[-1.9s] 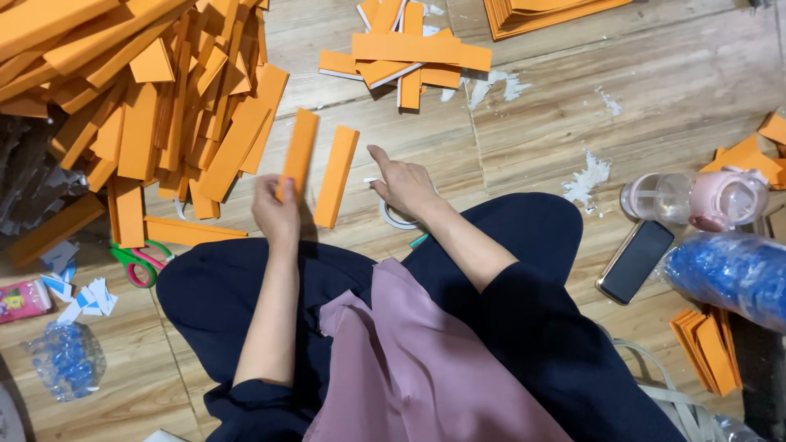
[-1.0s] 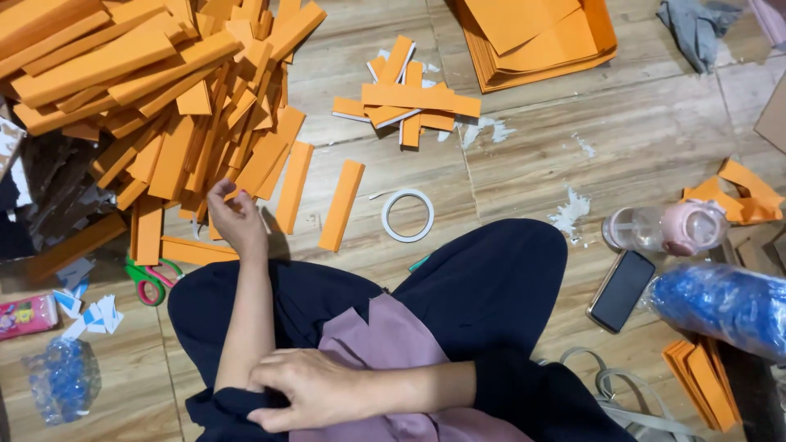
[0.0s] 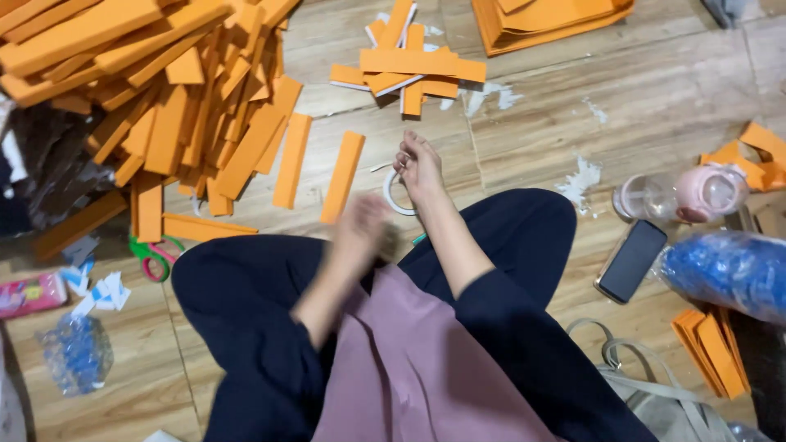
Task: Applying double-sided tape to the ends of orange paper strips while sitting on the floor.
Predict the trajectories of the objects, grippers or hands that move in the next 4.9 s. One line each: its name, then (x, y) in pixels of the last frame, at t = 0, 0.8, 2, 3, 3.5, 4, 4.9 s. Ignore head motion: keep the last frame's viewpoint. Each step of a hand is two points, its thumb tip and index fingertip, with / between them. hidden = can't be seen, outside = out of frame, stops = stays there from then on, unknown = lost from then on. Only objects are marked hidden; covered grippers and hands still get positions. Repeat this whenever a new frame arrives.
white double-sided tape roll: (407, 190) (407, 190) (393, 183) (355, 200) stops
folded orange paper strip: (343, 178) (343, 178) (340, 170) (358, 168) stops
left hand: (383, 216)/(383, 205) (466, 327)/(463, 301) (344, 217)/(335, 210) (340, 210)/(343, 192) (336, 213)/(341, 193) (338, 215)/(342, 195) (341, 219)/(344, 196)
right hand: (405, 134)/(407, 137) (408, 115)/(410, 118) (403, 170)/(390, 157) (351, 207)/(353, 203) (341, 207)/(351, 207) stops

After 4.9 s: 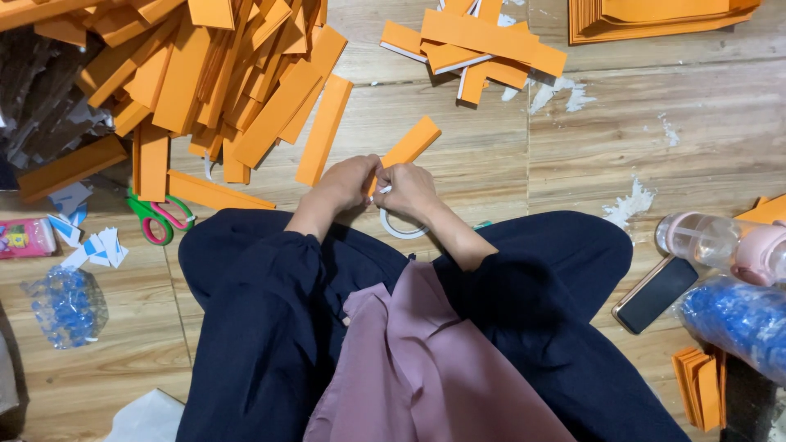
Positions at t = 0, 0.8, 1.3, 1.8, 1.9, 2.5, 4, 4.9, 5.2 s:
white double-sided tape roll: (404, 214) (454, 183) (475, 148) (477, 150) (476, 151) (473, 152) (468, 157) (454, 181) (471, 166)
folded orange paper strip: (402, 155) (409, 150) (416, 153) (432, 144) (433, 143) (421, 142) (424, 150) (409, 174) (403, 170)
left hand: (367, 205)/(375, 179) (364, 202)/(376, 172) (363, 201)/(376, 171) (363, 197)/(403, 140) (363, 196)/(410, 148) (361, 195)/(404, 152) (356, 202)/(388, 148) (435, 199)/(412, 151) (449, 201)/(428, 149)
right hand: (373, 195)/(382, 196) (396, 184)/(403, 179) (444, 142)/(449, 137) (449, 133)/(452, 128) (448, 131)/(452, 128) (443, 126)/(449, 125) (442, 124)/(447, 127) (435, 148)/(437, 150) (431, 151)/(430, 148)

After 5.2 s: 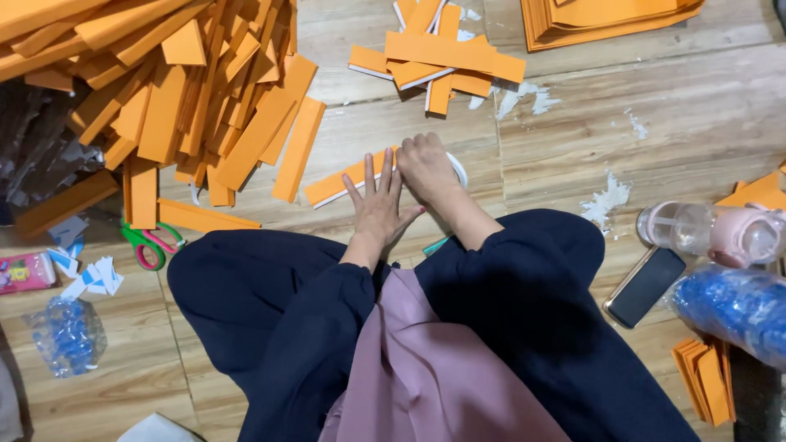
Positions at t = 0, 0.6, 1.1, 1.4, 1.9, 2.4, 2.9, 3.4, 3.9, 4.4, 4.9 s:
white double-sided tape roll: (446, 174) (428, 245) (405, 238) (405, 238) (401, 228) (395, 226) (390, 222) (417, 149) (412, 206) (429, 205) (429, 205)
folded orange paper strip: (354, 178) (367, 173) (374, 170) (382, 169) (378, 178) (379, 171) (376, 178) (397, 26) (397, 26) (345, 32) (365, 138)
folded orange paper strip: hidden hidden hidden hidden hidden hidden (352, 172) (297, 169) (288, 180) (275, 195) (253, 222)
left hand: (426, 209)/(402, 161) (373, 180)/(364, 184) (370, 175)/(359, 157) (376, 181)/(363, 152) (272, 153)/(216, 125) (371, 195)/(364, 167) (349, 173)/(347, 176) (301, 165)/(301, 162) (344, 108)/(337, 92) (320, 67)/(308, 65) (354, 183)/(334, 167)
right hand: (407, 162)/(405, 160) (387, 192)/(393, 172) (378, 185)/(376, 188) (384, 181)/(381, 189) (379, 181)/(381, 186) (382, 179)/(378, 177) (382, 181)/(377, 176) (435, 86)/(429, 95) (394, 183)/(403, 175) (372, 182)/(388, 162) (362, 167)/(365, 175)

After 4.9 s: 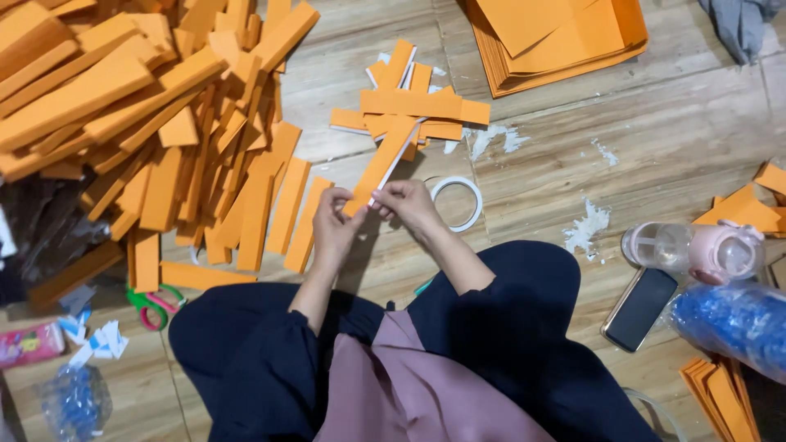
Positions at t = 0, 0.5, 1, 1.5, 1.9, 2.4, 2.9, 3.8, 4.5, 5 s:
white double-sided tape roll: (454, 204) (454, 204) (454, 204) (415, 207) (383, 244) (356, 245) (358, 245) (356, 240) (363, 240) (388, 231)
folded orange paper strip: (382, 165) (380, 193) (394, 87) stops
folded orange paper strip: (308, 225) (308, 225) (330, 190) (367, 199) (359, 202) (348, 202) (345, 202) (347, 197) (353, 196) (365, 200)
left hand: (365, 208)/(347, 193) (366, 231)/(363, 233) (340, 214)/(336, 209) (365, 216)/(364, 211) (358, 226)/(353, 222) (346, 236)/(348, 224) (344, 239)/(347, 225) (344, 240)/(348, 226) (347, 243)/(349, 225) (348, 242)/(355, 212)
right hand: (373, 193)/(375, 201) (417, 162)/(418, 166) (471, 133)/(474, 126) (436, 189)/(426, 180) (377, 233)/(378, 230) (349, 237)/(354, 235) (355, 238)/(361, 235) (353, 236)/(360, 235) (354, 237)/(360, 236) (364, 230)/(367, 227)

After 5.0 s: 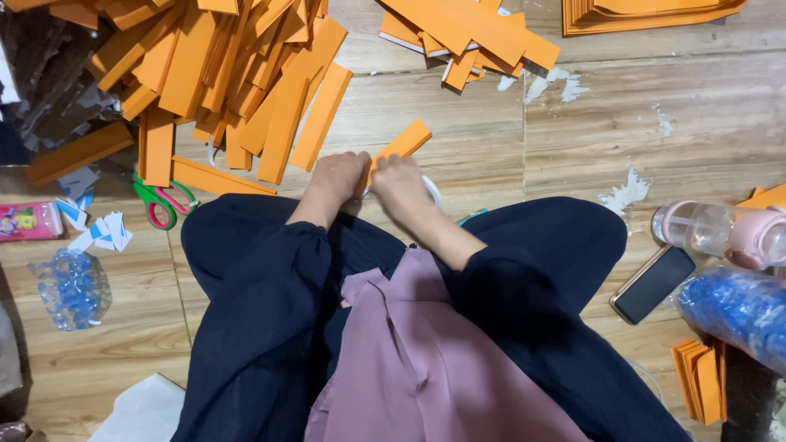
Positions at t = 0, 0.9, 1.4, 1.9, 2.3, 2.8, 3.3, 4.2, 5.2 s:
white double-sided tape roll: (418, 196) (469, 149) (469, 154) (466, 156) (464, 157) (476, 167) (473, 182) (489, 143) (478, 168)
folded orange paper strip: (392, 155) (391, 158) (390, 157) (390, 157) (389, 157) (400, 152) (393, 162) (388, 173) (389, 217)
left hand: (357, 197)/(366, 164) (355, 198)/(362, 162) (355, 198)/(361, 163) (354, 198)/(361, 163) (354, 198)/(362, 163) (358, 172)/(365, 150) (445, 216)/(441, 165) (451, 219)/(437, 168) (380, 217)/(383, 215)
right hand: (376, 185)/(378, 182) (438, 137)/(443, 133) (436, 133)/(439, 130) (435, 132)/(439, 131) (434, 131)/(437, 129) (450, 139)/(453, 144) (449, 159)/(449, 160) (435, 162)/(439, 158) (478, 142)/(477, 127)

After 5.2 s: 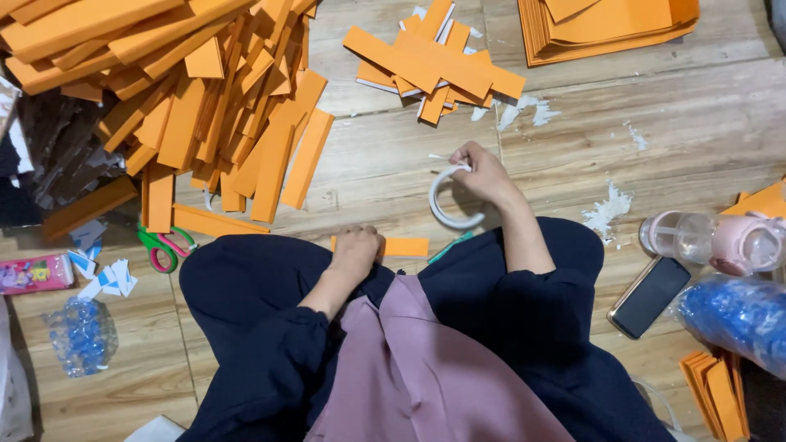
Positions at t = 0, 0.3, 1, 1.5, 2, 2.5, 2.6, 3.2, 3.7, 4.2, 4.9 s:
white double-sided tape roll: (457, 196) (457, 191) (438, 215) (428, 229) (416, 243) (413, 244) (414, 244) (411, 244) (433, 225) (495, 196) (493, 198)
folded orange paper strip: (307, 158) (307, 158) (382, 167) (411, 194) stops
folded orange paper strip: (381, 247) (433, 115) (449, 78) stops
left hand: (371, 248)/(374, 246) (408, 138)/(409, 137) (387, 202)/(391, 181) (370, 209)/(384, 197) (364, 220)/(368, 214) (363, 223)/(367, 216) (362, 222)/(368, 216) (369, 223)/(372, 214) (364, 204)/(374, 197) (363, 213)/(375, 202) (367, 211)/(374, 205)
right hand: (455, 173)/(453, 158) (453, 175)/(448, 164) (409, 197)/(413, 199) (396, 224)/(400, 221) (382, 223)/(386, 224) (382, 221)/(384, 222) (383, 221)/(385, 222) (382, 220)/(385, 221) (402, 207)/(411, 206) (468, 182)/(472, 180) (464, 180)/(469, 179)

